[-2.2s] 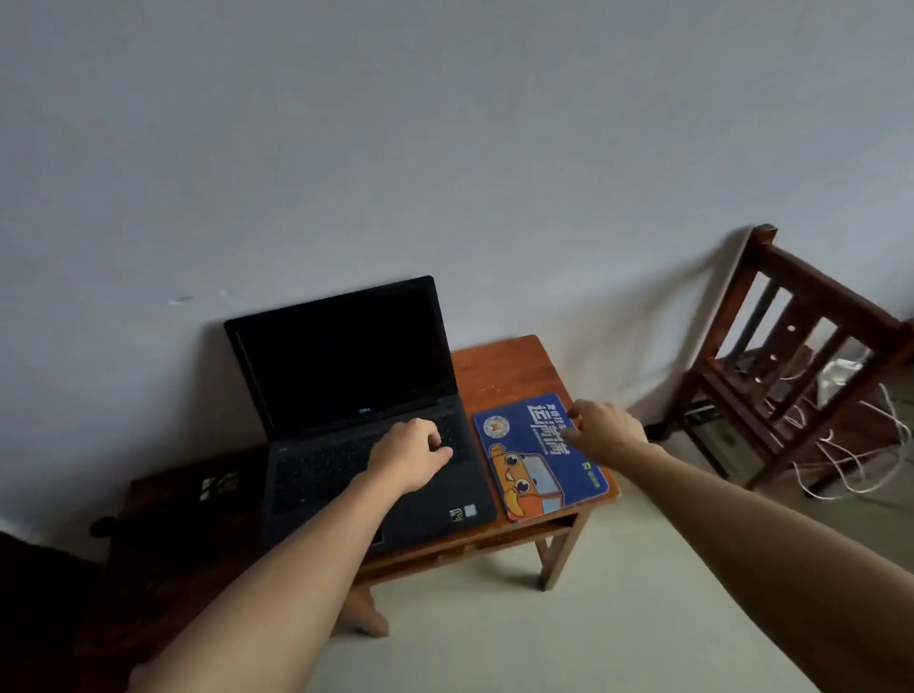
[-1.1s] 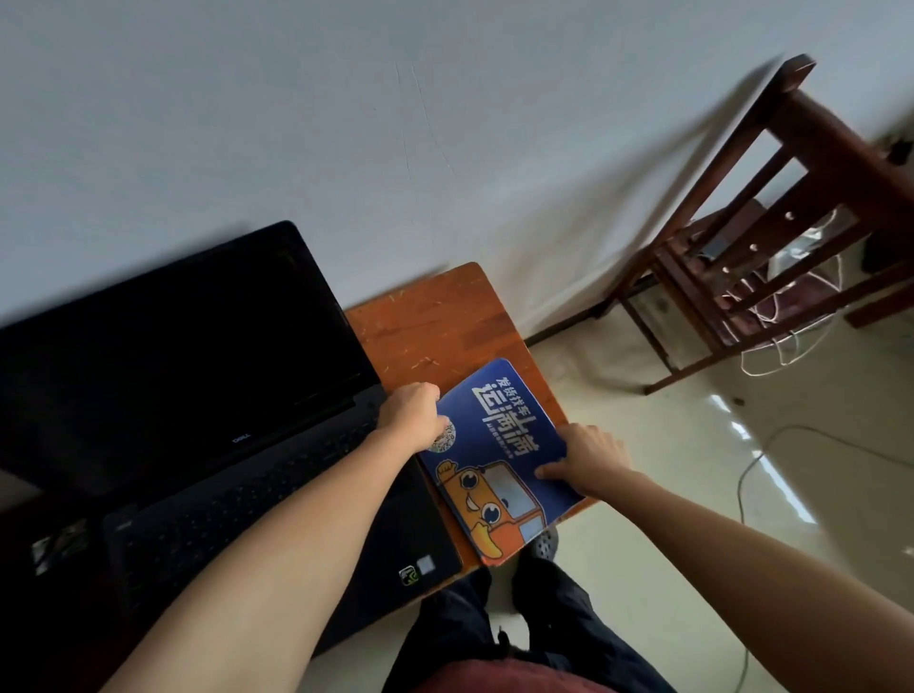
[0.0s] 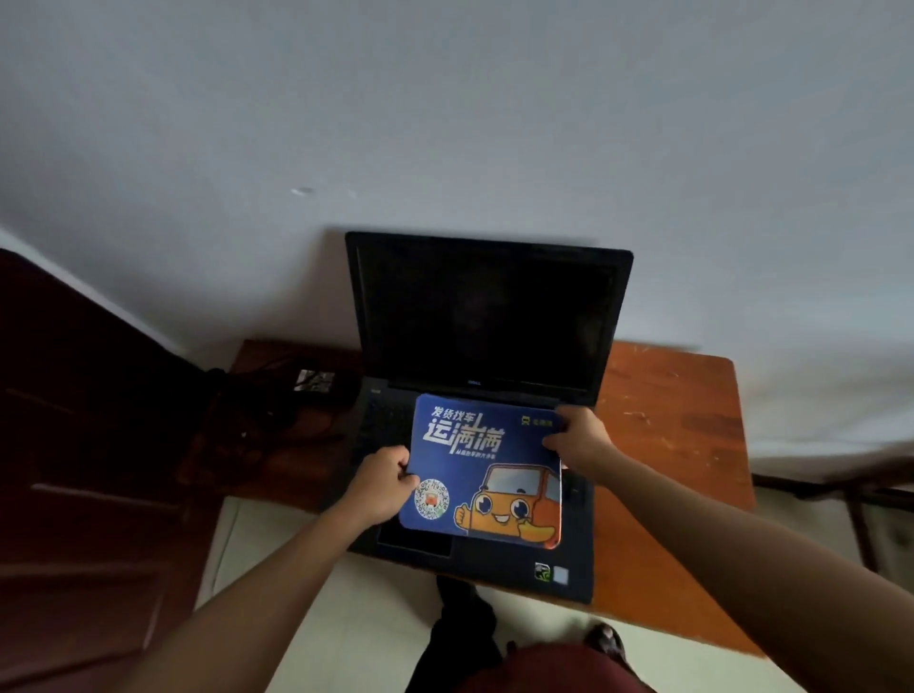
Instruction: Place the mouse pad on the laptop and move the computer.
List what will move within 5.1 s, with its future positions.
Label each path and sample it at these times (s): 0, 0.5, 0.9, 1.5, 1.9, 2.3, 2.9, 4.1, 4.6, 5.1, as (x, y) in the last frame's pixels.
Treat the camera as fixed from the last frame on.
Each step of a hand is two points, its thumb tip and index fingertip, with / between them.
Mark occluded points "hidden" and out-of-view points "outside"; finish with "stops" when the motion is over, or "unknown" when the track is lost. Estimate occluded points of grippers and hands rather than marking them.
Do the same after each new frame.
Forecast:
blue cartoon mouse pad: (486, 469) (461, 463) (462, 462) (462, 462) (462, 462) (455, 470) (444, 473) (562, 609) outside outside
black laptop: (476, 400) (476, 400) (476, 400) (470, 395) (475, 395) (476, 405) (473, 409) (615, 514) outside outside
left hand: (413, 475)/(402, 477) (384, 465)/(381, 439) (391, 462)/(387, 428) (391, 461)/(386, 428) (379, 424)/(360, 406) (380, 416)/(356, 397) (382, 392)/(355, 377) (512, 447)/(485, 411) outside/(823, 640) outside
right hand: (547, 442)/(545, 427) (524, 421)/(542, 394) (582, 293)/(623, 269) (597, 303)/(613, 298) (575, 434)/(602, 436) (568, 443)/(592, 478) (556, 453)/(589, 459) (745, 635)/(758, 662) outside outside

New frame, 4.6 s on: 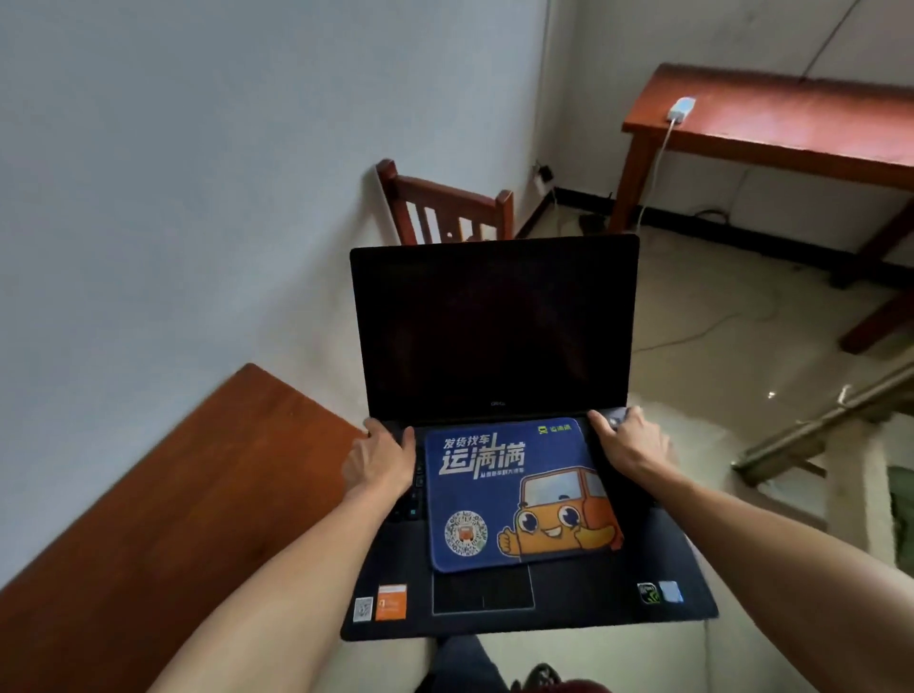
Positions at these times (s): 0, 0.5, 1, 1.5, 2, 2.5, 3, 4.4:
blue cartoon mouse pad: (520, 492) (624, 362) (712, 279) (766, 196) (785, 142) (813, 124) (797, 130) (797, 130)
black laptop: (500, 419) (624, 308) (722, 239) (765, 162) (792, 114) (810, 102) (796, 115) (797, 115)
left hand: (407, 424)/(366, 420) (553, 285)/(519, 277) (665, 206)/(633, 203) (715, 139)/(686, 143) (748, 86)/(722, 86) (774, 78)/(751, 81) (763, 92)/(738, 97) (762, 91)/(748, 95)
right hand: (592, 411)/(622, 427) (712, 316)/(743, 340) (804, 246)/(829, 272) (844, 156)/(866, 177) (860, 110)/(876, 130) (874, 95)/(889, 111) (854, 106)/(871, 119) (859, 110)/(867, 125)

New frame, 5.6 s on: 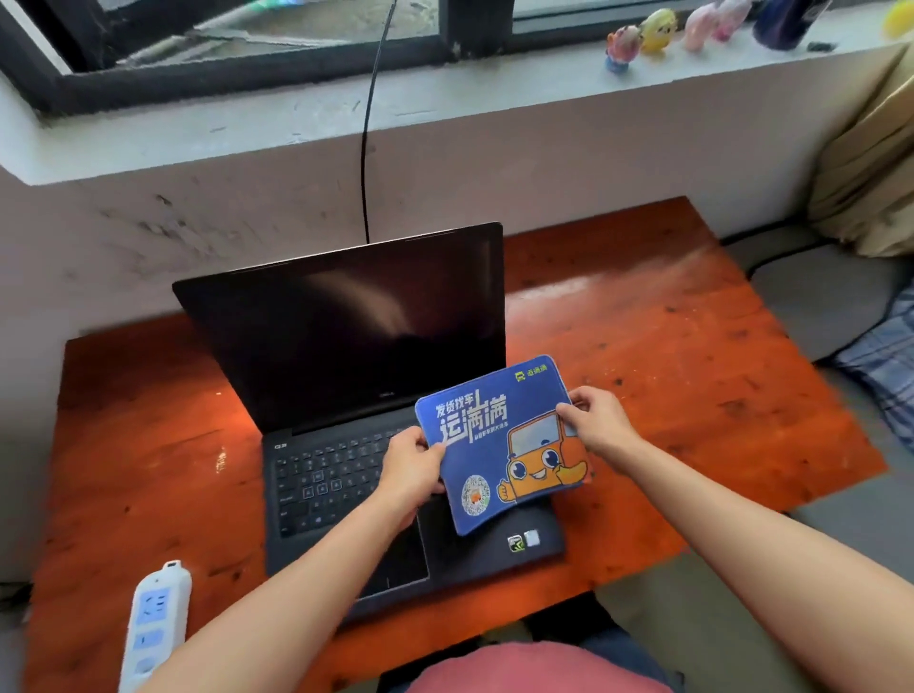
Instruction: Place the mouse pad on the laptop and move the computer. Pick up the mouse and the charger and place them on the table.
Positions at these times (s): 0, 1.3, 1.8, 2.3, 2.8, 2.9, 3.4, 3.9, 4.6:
blue cartoon mouse pad: (503, 443) (627, 468) (627, 468) (627, 468) (627, 468) (627, 468) (627, 468) (627, 468) hidden
black laptop: (388, 412) (388, 412) (395, 410) (395, 411) (390, 419) (388, 420) (384, 428) (416, 454) (416, 454)
left hand: (438, 443)/(444, 447) (484, 505)/(463, 483) (341, 550)/(291, 538) (341, 576)/(290, 554) (363, 571)/(320, 537) (356, 572)/(321, 547) (361, 570)/(323, 545) (313, 636)/(301, 631) outside
right hand: (558, 406)/(556, 409) (608, 422)/(605, 399) (513, 436)/(515, 418) (511, 439)/(520, 431) (355, 310)/(347, 247) (358, 324)/(347, 257) (376, 346)/(352, 278) (327, 463)/(302, 438) outside

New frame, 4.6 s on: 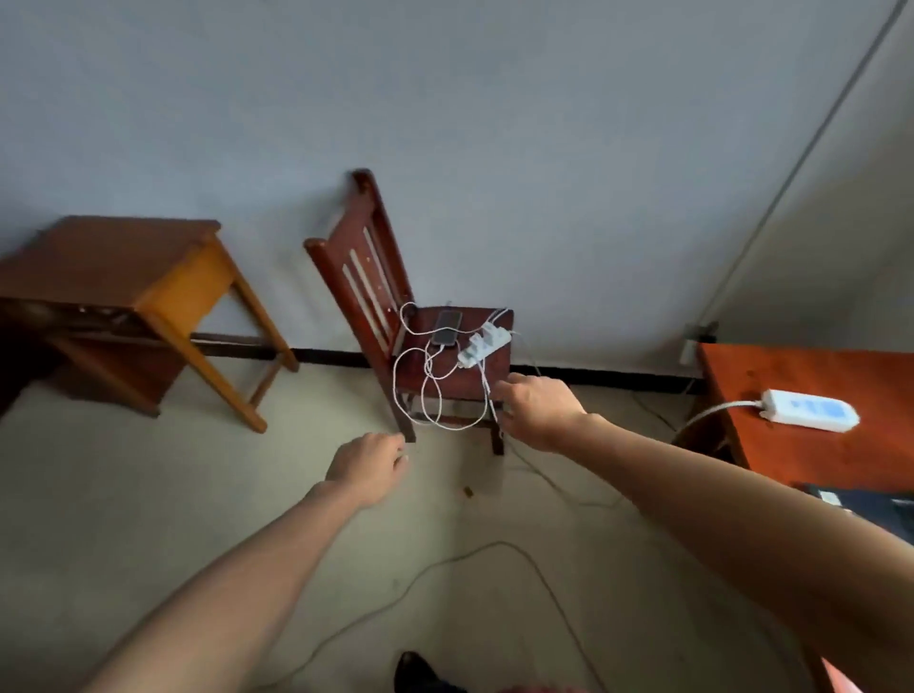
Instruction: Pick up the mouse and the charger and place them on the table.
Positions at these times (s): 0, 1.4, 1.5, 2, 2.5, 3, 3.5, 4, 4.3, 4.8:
black charger with cable: hidden outside outside outside outside outside outside outside (12, 282) (1, 292)
left hand: (400, 454)/(398, 452) outside outside outside outside outside outside outside outside outside
right hand: (497, 406)/(491, 395) outside outside outside outside outside outside outside/(3, 248) outside/(14, 262) outside/(4, 273)

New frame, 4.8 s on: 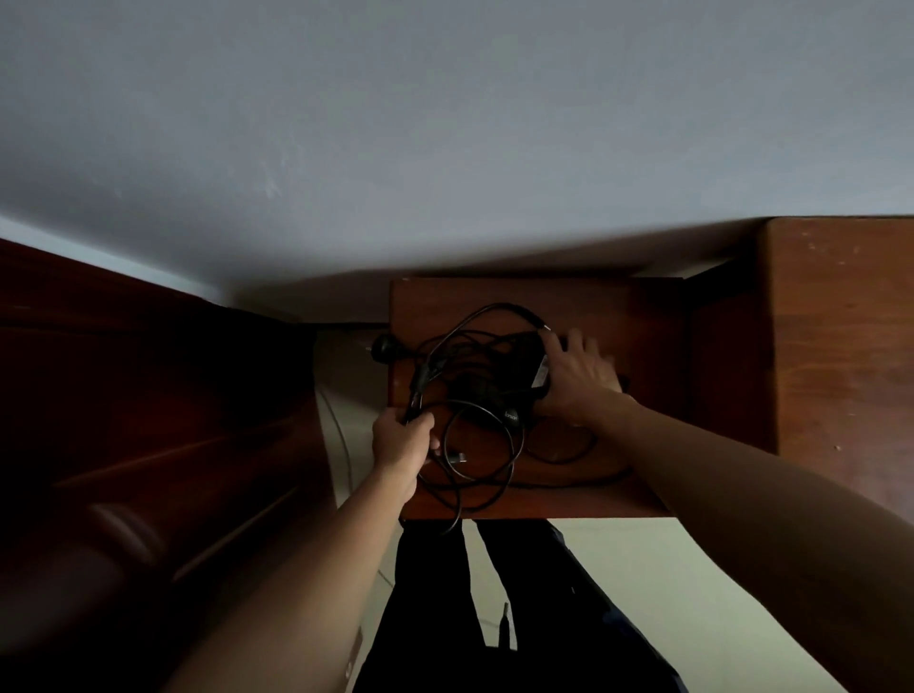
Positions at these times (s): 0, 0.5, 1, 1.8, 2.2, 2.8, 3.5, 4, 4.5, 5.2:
black charger with cable: (550, 374) (549, 409) (598, 423) (642, 488) (639, 501) (641, 540) outside outside outside outside
black wired mouse: (483, 396) (483, 396) (483, 396) (483, 396) (528, 423) (514, 447) outside outside outside outside
left hand: (427, 421)/(425, 415) (442, 442)/(425, 445) (423, 434)/(411, 435) (541, 402)/(517, 380) (566, 449)/(518, 398) (538, 497)/(500, 435) outside outside outside outside
right hand: (525, 408)/(545, 329) (522, 448)/(550, 375) (575, 484)/(602, 381) (612, 513)/(674, 452) (613, 523)/(674, 467) (608, 584)/(676, 518) outside outside outside outside

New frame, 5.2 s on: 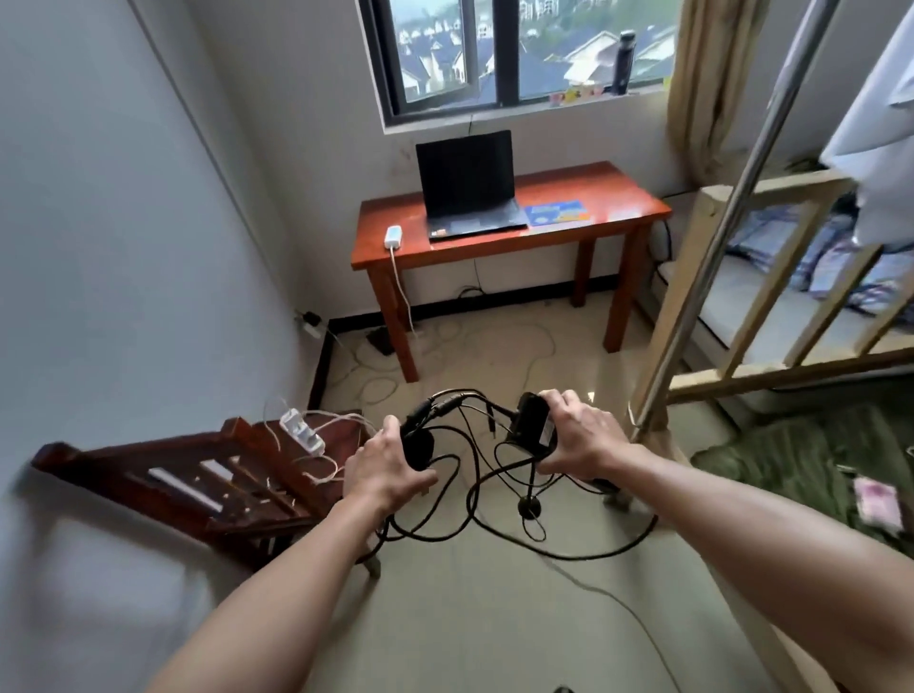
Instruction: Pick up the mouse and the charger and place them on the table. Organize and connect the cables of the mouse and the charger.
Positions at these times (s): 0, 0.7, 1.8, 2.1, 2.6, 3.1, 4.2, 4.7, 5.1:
black charger with cable: (543, 430) (529, 247) (572, 135) (581, 128) (585, 155) (582, 173) stops
black wired mouse: (416, 447) (453, 249) (525, 145) (532, 133) (535, 153) (538, 171) (532, 179) (563, 151) (572, 154)
left hand: (435, 469)/(401, 439) (463, 267)/(443, 253) (533, 156)/(518, 150) (538, 144)/(527, 138) (541, 163)/(529, 160) (544, 177)/(525, 176) (517, 189)/(519, 190) (524, 169)/(527, 171) (546, 161)/(550, 165)
right hand: (537, 466)/(540, 398) (524, 267)/(529, 237) (564, 144)/(573, 128) (573, 138)/(584, 122) (577, 161)/(584, 151) (577, 177)/(580, 170) (524, 184)/(536, 181) (562, 158)/(559, 156) (573, 161)/(568, 158)

